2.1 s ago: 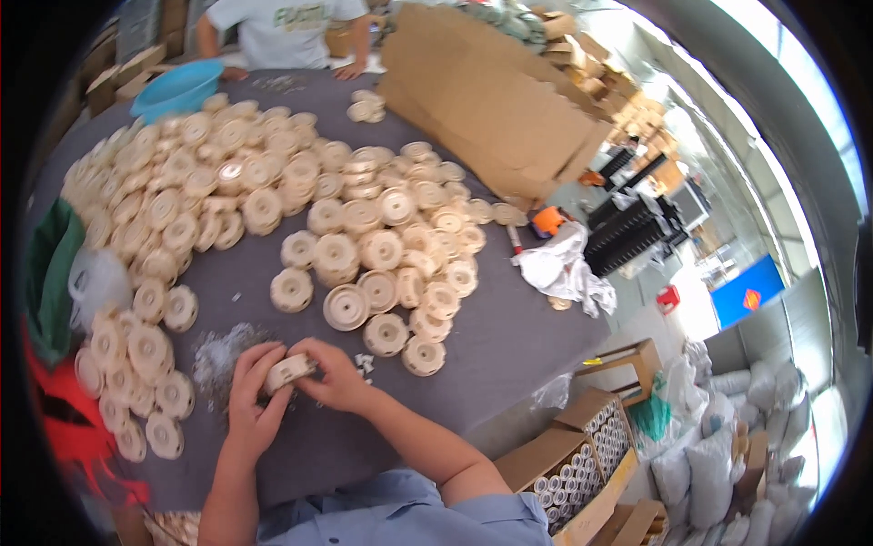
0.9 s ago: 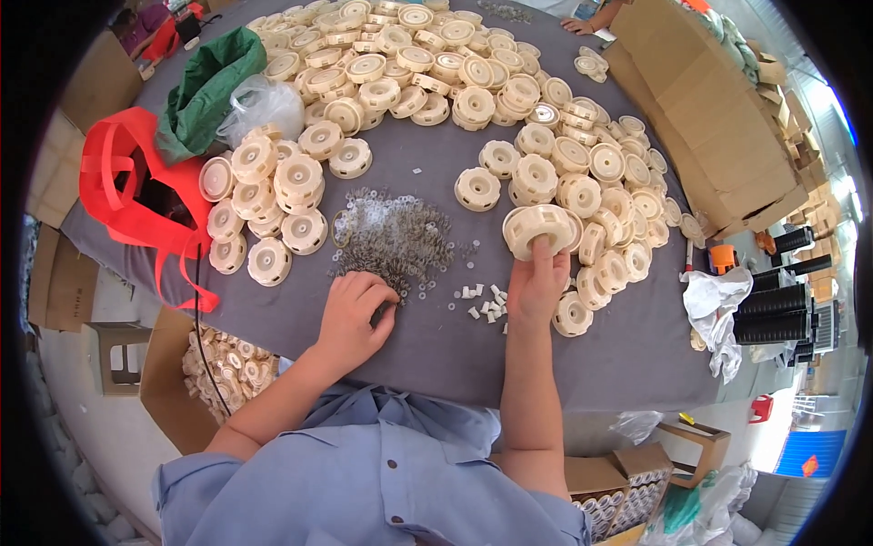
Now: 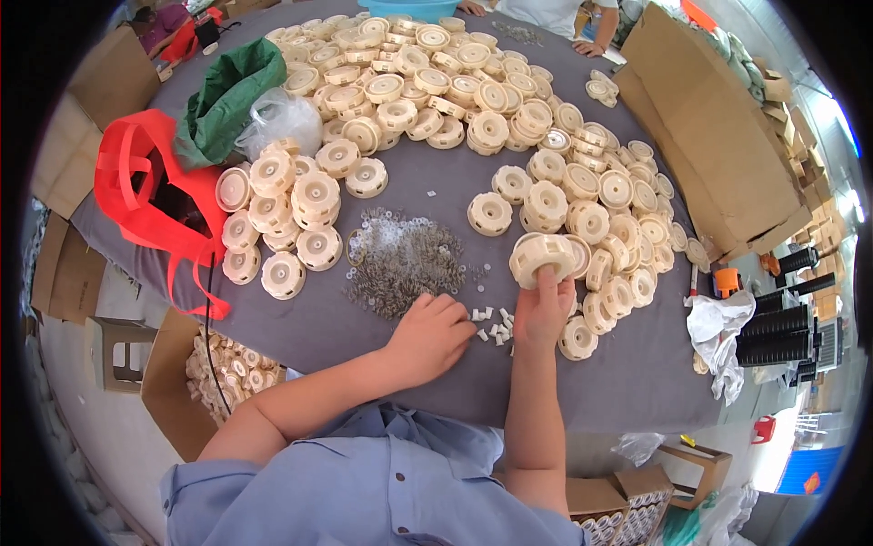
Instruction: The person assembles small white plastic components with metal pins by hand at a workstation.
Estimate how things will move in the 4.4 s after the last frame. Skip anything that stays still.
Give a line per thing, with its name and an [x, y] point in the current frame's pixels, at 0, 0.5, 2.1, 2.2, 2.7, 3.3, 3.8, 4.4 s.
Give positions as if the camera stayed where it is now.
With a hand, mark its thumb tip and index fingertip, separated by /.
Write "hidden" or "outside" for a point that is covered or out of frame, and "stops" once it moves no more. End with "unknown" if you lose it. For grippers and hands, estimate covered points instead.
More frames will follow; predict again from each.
cream round plastic wheel: [543, 258] [539, 261] [474, 267] [471, 267] [473, 268] [476, 274] [445, 294] [437, 296]
left hand: [469, 351]/[477, 339] [458, 534]/[507, 528] [405, 228]/[408, 222] [400, 219]/[402, 212] [399, 216]/[403, 212] [404, 218]/[405, 212] [433, 290]/[438, 281] [426, 289]/[429, 282]
right hand: [547, 266]/[556, 248] [546, 273]/[553, 249] [474, 273]/[479, 255] [470, 276]/[476, 257] [472, 277]/[479, 259] [475, 280]/[483, 262] [449, 306]/[454, 282] [438, 308]/[445, 283]

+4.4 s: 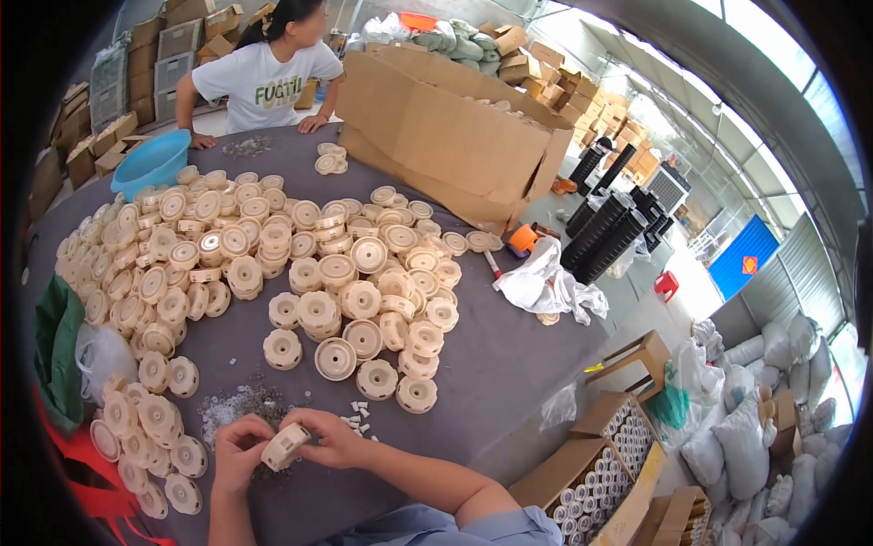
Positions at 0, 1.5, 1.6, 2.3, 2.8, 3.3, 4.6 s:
cream round plastic wheel: [285, 445] [307, 469] [307, 469] [308, 470] [303, 455] [302, 455] [295, 445]
left hand: [274, 446]/[272, 440] [290, 460]/[287, 449] [291, 461]/[287, 450] [290, 464]/[289, 455] [301, 479]/[287, 436] [301, 480]/[290, 449] [280, 453]/[279, 438]
right hand: [294, 454]/[283, 432] [308, 470]/[300, 453] [308, 470]/[300, 452] [309, 467]/[301, 450] [311, 454]/[301, 438] [311, 453]/[298, 437] [301, 446]/[292, 432]

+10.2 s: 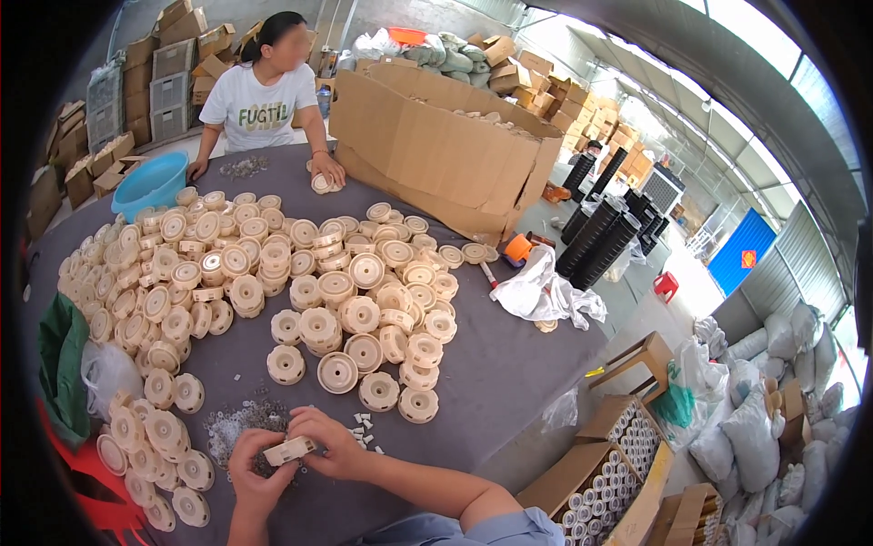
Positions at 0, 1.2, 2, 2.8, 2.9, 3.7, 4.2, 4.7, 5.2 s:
cream round plastic wheel: [288, 450] [286, 454] [288, 475] [287, 474] [287, 474] [286, 472] [286, 464] stops
left hand: [291, 462]/[278, 443] [296, 468]/[279, 453] [277, 469]/[274, 462] [277, 469]/[273, 463] [277, 470]/[274, 463] [276, 467]/[274, 463] [268, 455]/[265, 452] [277, 461]/[271, 457] [274, 456]/[272, 451]
right hand: [299, 452]/[292, 436] [299, 457]/[290, 443] [302, 473]/[287, 463] [298, 472]/[287, 461] [298, 472]/[287, 461] [298, 473]/[290, 460] [295, 467]/[288, 455] [297, 468]/[285, 449] [298, 464]/[286, 444]

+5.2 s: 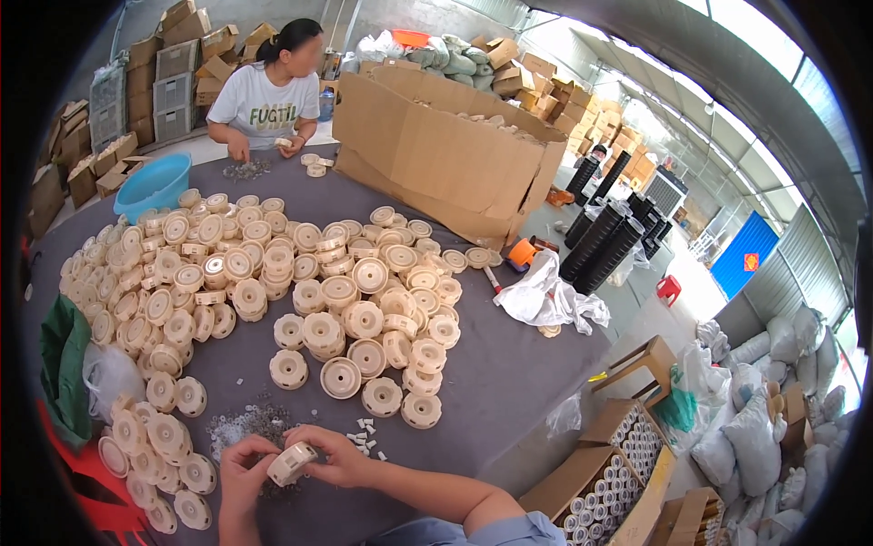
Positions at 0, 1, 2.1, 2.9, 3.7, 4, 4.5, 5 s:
cream round plastic wheel: [291, 463] [295, 464] [314, 483] [314, 479] [297, 483] [295, 479] [294, 475] [312, 480]
left hand: [278, 460]/[275, 455] [283, 458]/[283, 456] [305, 491]/[296, 462] [306, 490]/[294, 467] [283, 475]/[280, 469] [282, 473]/[280, 467] [283, 469]/[276, 464] [294, 471]/[291, 470]
right hand: [301, 468]/[289, 448] [303, 469]/[293, 452] [322, 484]/[314, 468] [319, 478]/[308, 463] [306, 479]/[296, 469] [304, 479]/[296, 467] [303, 478]/[293, 463] [317, 480]/[305, 465]

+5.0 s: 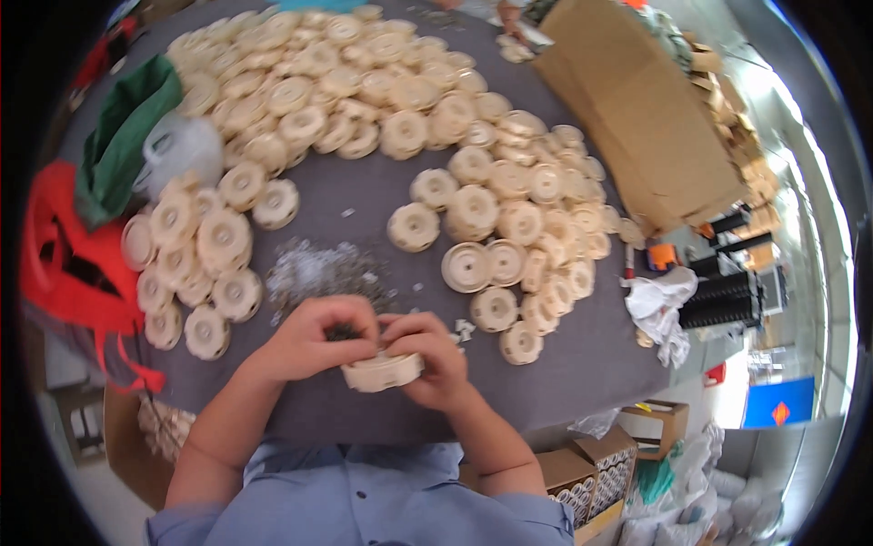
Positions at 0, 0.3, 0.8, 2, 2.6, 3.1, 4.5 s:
cream round plastic wheel: [382, 370] [387, 379] [387, 378] [364, 326] [354, 317] [357, 319] [385, 387]
left hand: [367, 352]/[363, 348] [373, 361]/[371, 355] [370, 361]/[376, 354] [359, 339]/[359, 314] [350, 335]/[350, 314] [357, 338]/[353, 312] [392, 410]/[386, 365]
right hand: [384, 369]/[386, 350] [387, 376]/[390, 355] [388, 377]/[394, 359] [372, 333]/[374, 316] [366, 325]/[372, 306] [369, 327]/[372, 309] [396, 386]/[407, 383]

